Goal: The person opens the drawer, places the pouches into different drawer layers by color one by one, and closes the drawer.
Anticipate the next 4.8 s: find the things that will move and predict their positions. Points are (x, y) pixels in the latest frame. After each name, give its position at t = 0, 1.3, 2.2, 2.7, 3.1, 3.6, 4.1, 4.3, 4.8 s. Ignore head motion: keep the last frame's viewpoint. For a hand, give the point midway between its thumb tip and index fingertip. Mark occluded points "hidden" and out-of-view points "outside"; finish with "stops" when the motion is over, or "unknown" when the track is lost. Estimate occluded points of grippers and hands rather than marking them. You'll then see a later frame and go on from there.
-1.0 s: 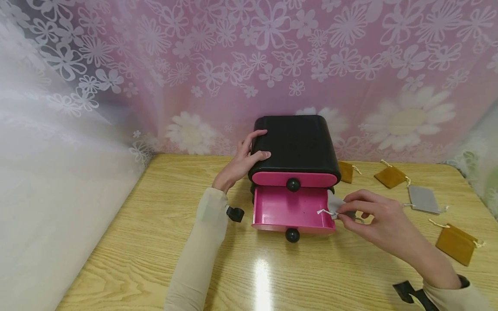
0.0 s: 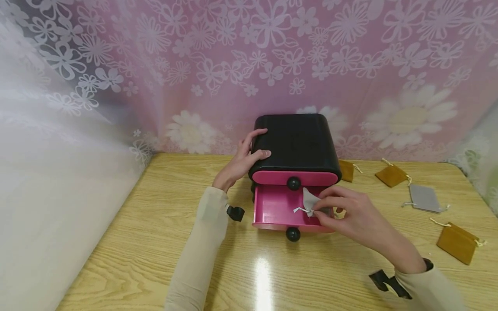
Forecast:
gray drawstring pouch: (312, 202) (304, 202) (301, 209) stops
right hand: (321, 215) (310, 212) (319, 208) (335, 204) (352, 198) (370, 195) (387, 193) (394, 192) (409, 190)

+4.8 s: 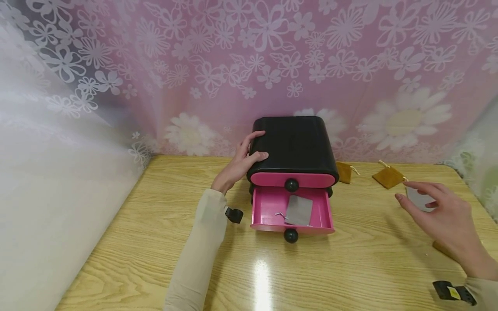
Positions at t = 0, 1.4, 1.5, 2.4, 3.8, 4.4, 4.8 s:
gray drawstring pouch: (419, 199) (419, 199) (419, 199) (416, 198) (405, 197) (393, 199) (382, 201)
right hand: (405, 191) (422, 194) (422, 194) (419, 203) (409, 198) (399, 201) (389, 206)

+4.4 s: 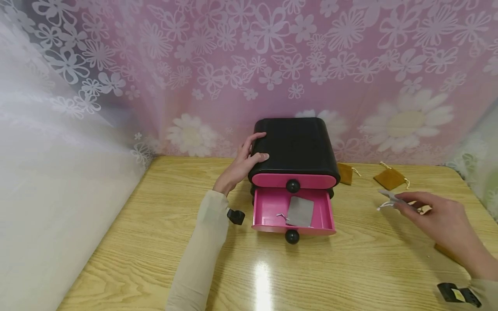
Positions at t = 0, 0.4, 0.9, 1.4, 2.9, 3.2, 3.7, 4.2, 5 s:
gray drawstring pouch: (394, 200) (383, 202) (375, 204) (366, 203) (327, 203) (320, 202) (312, 203) (309, 202) (305, 204)
right hand: (400, 202) (390, 207) (384, 210) (373, 211) (333, 210) (328, 210) (320, 210) (316, 209) (311, 210)

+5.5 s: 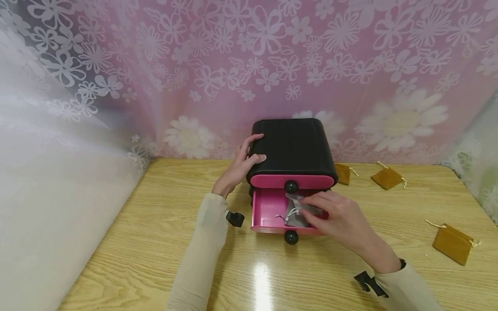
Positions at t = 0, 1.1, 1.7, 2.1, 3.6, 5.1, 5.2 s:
pink drawer with black knob: (292, 214) (292, 214) (292, 214) (292, 214) (292, 210) (291, 203) (291, 203)
right hand: (307, 212) (305, 218) (307, 237) (306, 246) (299, 234) (298, 217) (298, 216)

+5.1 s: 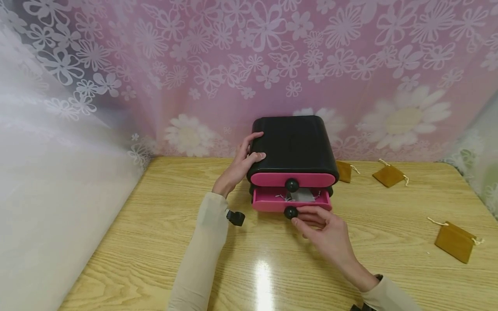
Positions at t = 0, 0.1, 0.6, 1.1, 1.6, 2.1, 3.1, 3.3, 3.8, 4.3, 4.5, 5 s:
right hand: (299, 215) (299, 214) (299, 207) (298, 204) (298, 202) (300, 204) (305, 211) (305, 211) (299, 212) (299, 212) (299, 215) (298, 222)

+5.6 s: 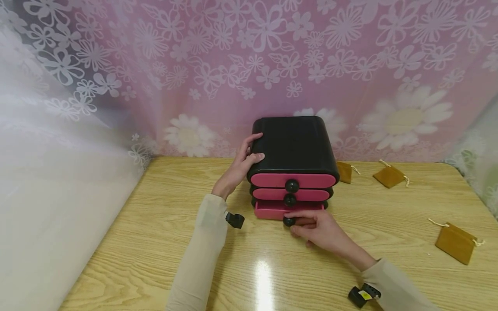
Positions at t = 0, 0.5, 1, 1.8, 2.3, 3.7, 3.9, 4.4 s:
pink drawer with black knob: (289, 212) (290, 215) (290, 220) stops
right hand: (293, 223) (293, 230) (294, 241) (295, 247) (295, 249) (314, 251) (321, 249) (337, 242)

